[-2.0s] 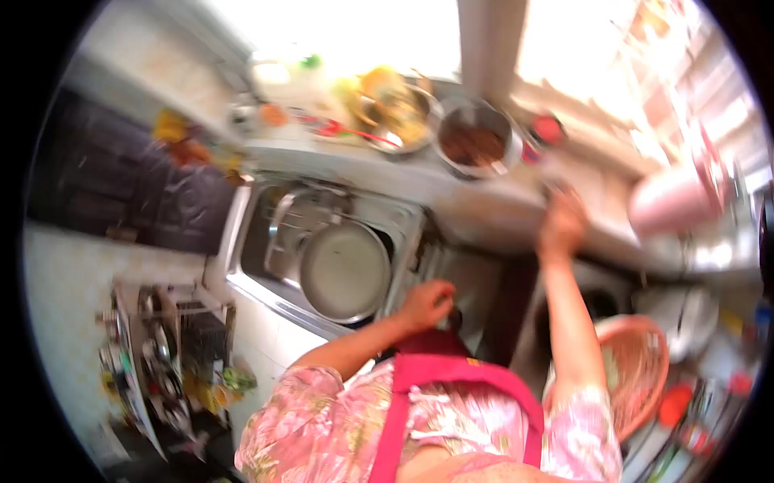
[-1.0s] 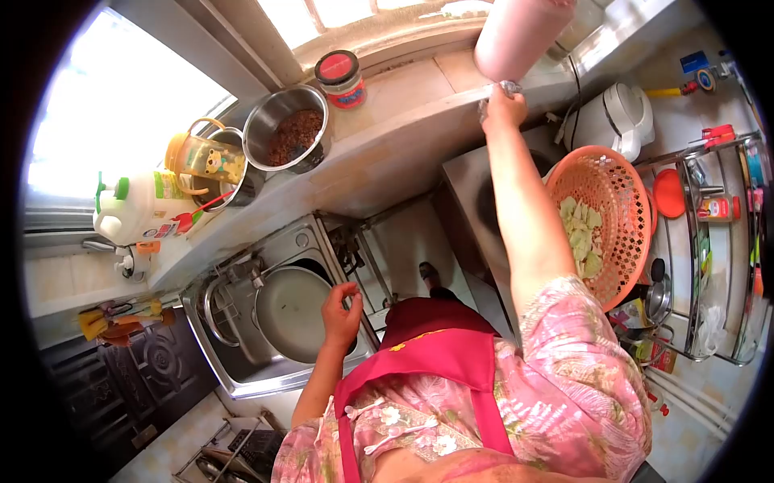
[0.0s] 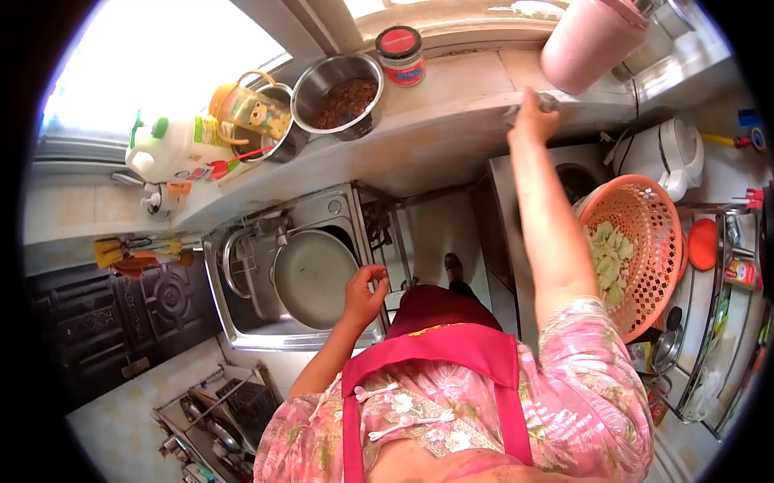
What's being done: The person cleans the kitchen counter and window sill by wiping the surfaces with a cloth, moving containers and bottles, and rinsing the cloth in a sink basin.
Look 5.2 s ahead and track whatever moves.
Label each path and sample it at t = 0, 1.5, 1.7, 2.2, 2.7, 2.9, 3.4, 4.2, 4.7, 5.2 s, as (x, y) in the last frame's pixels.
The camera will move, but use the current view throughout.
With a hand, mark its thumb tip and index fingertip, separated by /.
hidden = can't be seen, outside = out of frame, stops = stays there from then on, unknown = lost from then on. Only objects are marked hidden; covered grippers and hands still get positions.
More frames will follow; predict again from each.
gray dishcloth: (537, 106) (536, 95) (455, 94) (504, 88) (462, 97) (380, 135) (313, 280) (305, 292) (307, 296) (309, 281)
left hand: (386, 280)/(382, 270) (345, 296)/(344, 288) (365, 286)/(364, 277) (373, 283)/(371, 274) (365, 291)/(360, 281) (349, 303)/(346, 294) (309, 285)/(309, 278) (290, 282)/(301, 279) (297, 285)/(311, 284) (293, 283)/(302, 279)
right hand: (520, 88)/(528, 99) (532, 96)/(535, 94) (472, 101)/(473, 105) (515, 97)/(522, 95) (469, 109)/(468, 98) (393, 150)/(385, 141) (316, 279)/(311, 268) (304, 286)/(307, 283) (308, 297)/(311, 292) (313, 269)/(317, 264)

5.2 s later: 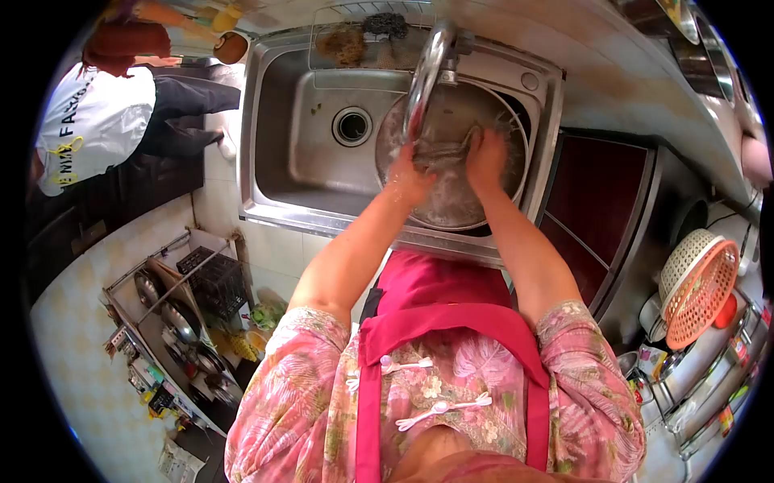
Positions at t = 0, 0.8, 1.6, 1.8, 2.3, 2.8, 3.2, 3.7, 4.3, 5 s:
gray dishcloth: (443, 152) (440, 153) (436, 162) (422, 172) (441, 167) (487, 173) (532, 180) (749, 212) (752, 179) hidden
left hand: (416, 145)/(422, 144) (410, 147)/(421, 145) (418, 142)/(425, 143) (405, 147)/(419, 148) (435, 140)/(456, 149) (458, 150)/(469, 153) (513, 166)/(528, 159) (690, 206)/(675, 173) unknown
right hand: (465, 139)/(466, 134) (459, 139)/(462, 139) (447, 148)/(451, 144) (445, 170)/(448, 165) (437, 196)/(433, 183) (475, 216)/(462, 199) (540, 205)/(535, 178) (746, 221)/(750, 216) (751, 184)/(756, 173) unknown

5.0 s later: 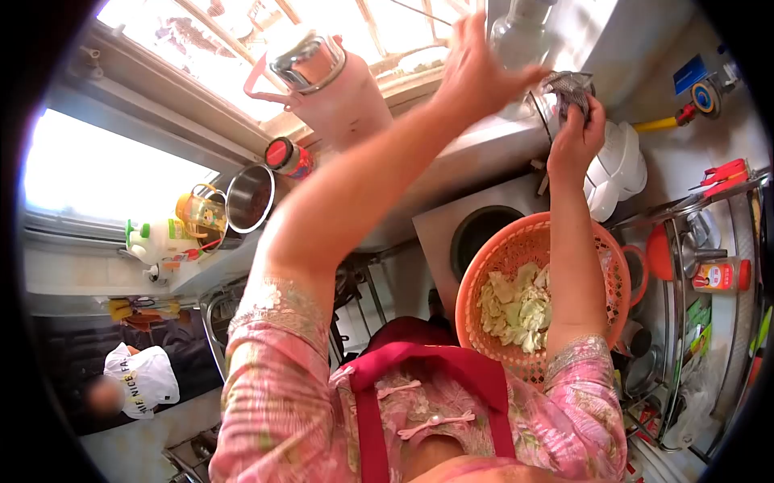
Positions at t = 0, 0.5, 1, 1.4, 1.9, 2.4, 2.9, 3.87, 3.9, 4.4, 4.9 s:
gray dishcloth: (571, 89) (528, 107) (502, 91) (512, 94) (491, 95) (453, 106) (474, 121) hidden hidden hidden (506, 86)
clear glass bottle with white lid: (522, 42) (491, 73) (365, 198) (388, 196) (363, 222) (375, 226) (366, 237) (367, 223) (366, 224) (370, 274) (343, 260)
left hand: (533, 71)/(482, 20) (516, 73)/(502, 47) (387, 206)/(364, 149) (407, 208)/(397, 164) (379, 235)/(366, 191) (390, 241)/(378, 197) (378, 255)/(367, 213) (346, 273)/(320, 236) (345, 274)/(320, 238) (361, 284)/(348, 241) (350, 273)/(340, 239)
right hand: (573, 107)/(573, 95) (542, 119)/(537, 105) (472, 117)/(484, 96) (483, 107)/(511, 96) (462, 120)/(481, 100) (438, 133)/(453, 109) (448, 149)/(466, 132) (464, 122)/(464, 104) (451, 124)/(450, 108) (429, 129)/(432, 132) (499, 104)/(508, 103)

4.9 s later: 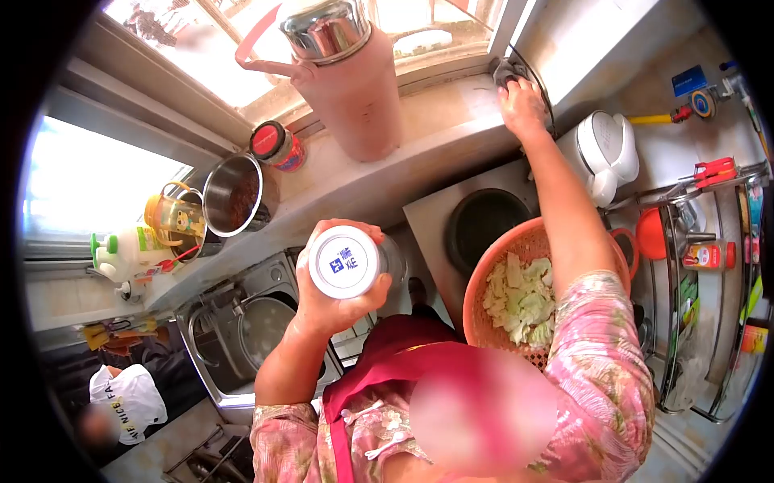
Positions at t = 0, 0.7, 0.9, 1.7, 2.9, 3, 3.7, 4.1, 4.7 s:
gray dishcloth: (510, 74) (513, 98) (525, 91) (512, 101) (451, 149) (433, 156) (449, 123) (451, 138) (334, 170)
pink thermos jug: (348, 85) (348, 85) (348, 85) (348, 85) (348, 85) (348, 85) (351, 93) (419, 57) (454, 69)
clear glass bottle with white lid: (358, 261) (369, 258) (370, 262) (367, 255) (511, 70) (510, 71) (508, 53) stops
left hand: (385, 278)/(369, 238) (392, 276)/(379, 234) (389, 280)/(378, 238) (386, 273)/(377, 230) (553, 17)/(549, 6) (556, 15)/(550, 2) (374, 142)/(314, 103) (434, 116)/(369, 67) (410, 226)/(383, 184)
right hand: (503, 91)/(510, 91) (512, 111)/(520, 113) (516, 98)/(520, 105) (497, 115)/(501, 115) (440, 142)/(442, 147) (419, 150)/(428, 158) (428, 137)/(436, 136) (436, 158)/(441, 157) (335, 193)/(336, 193)

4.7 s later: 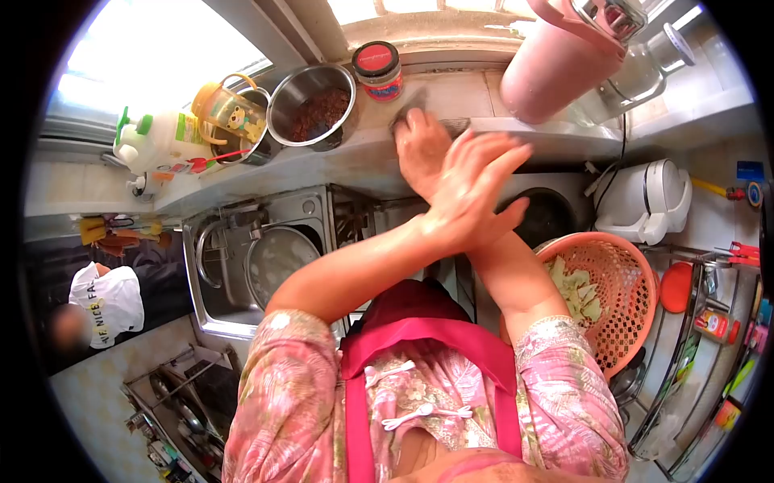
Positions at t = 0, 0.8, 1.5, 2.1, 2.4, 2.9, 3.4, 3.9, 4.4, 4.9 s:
gray dishcloth: (426, 117) (410, 124) (376, 138) (336, 247) (288, 265) (258, 295) (284, 293) (281, 282) (262, 294) (191, 262)
left hand: (512, 196)/(515, 145) (319, 291)/(311, 277) (305, 318)/(300, 307) (295, 324)/(292, 318) (277, 303)/(277, 297) (261, 281)/(272, 280) (264, 285)/(273, 283) (264, 276)/(278, 276) (259, 279)/(274, 280) (191, 265)/(200, 270)
right hand: (418, 140)/(420, 139) (397, 142)/(397, 137) (379, 148)/(377, 137) (343, 250)/(345, 239) (292, 275)/(291, 265) (249, 298)/(255, 295) (296, 281)/(296, 273) (277, 269)/(283, 266) (254, 296)/(252, 290) (241, 323)/(231, 309)

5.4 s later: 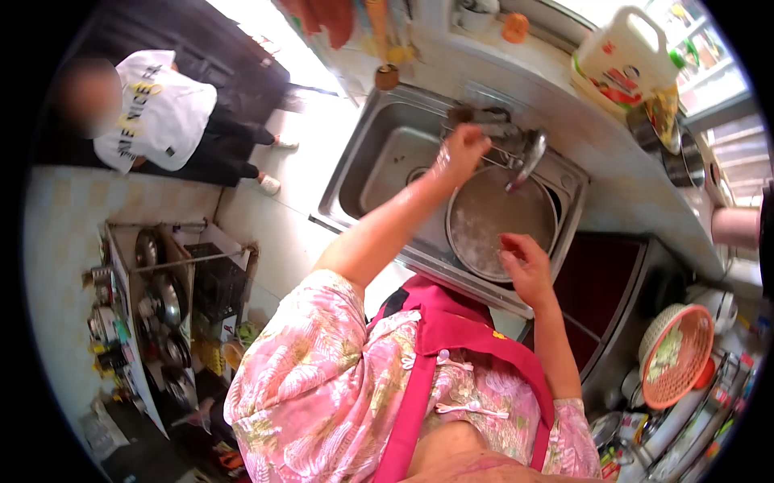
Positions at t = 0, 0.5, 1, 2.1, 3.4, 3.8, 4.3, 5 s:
clear glass bottle with white lid: (748, 256) (748, 256) (748, 256) (748, 256) (748, 256) (748, 256) (752, 252) (751, 271)
beige and blue rag: hidden hidden hidden (542, 480) (660, 303) (718, 290) (714, 291) (714, 273)
left hand: (490, 142)/(478, 128) (475, 228)/(464, 203) (482, 237)/(480, 208) (526, 342)/(528, 334) (678, 341)/(679, 329) (734, 303)/(745, 269) (742, 269)/(752, 237) (741, 287)/(752, 256)
right hand: (504, 255)/(504, 238) (489, 232)/(494, 216) (505, 247)/(512, 229) (527, 471)/(530, 473) (688, 319)/(684, 309) (738, 310)/(739, 298) (737, 311)/(738, 301) (739, 285)/(738, 278)

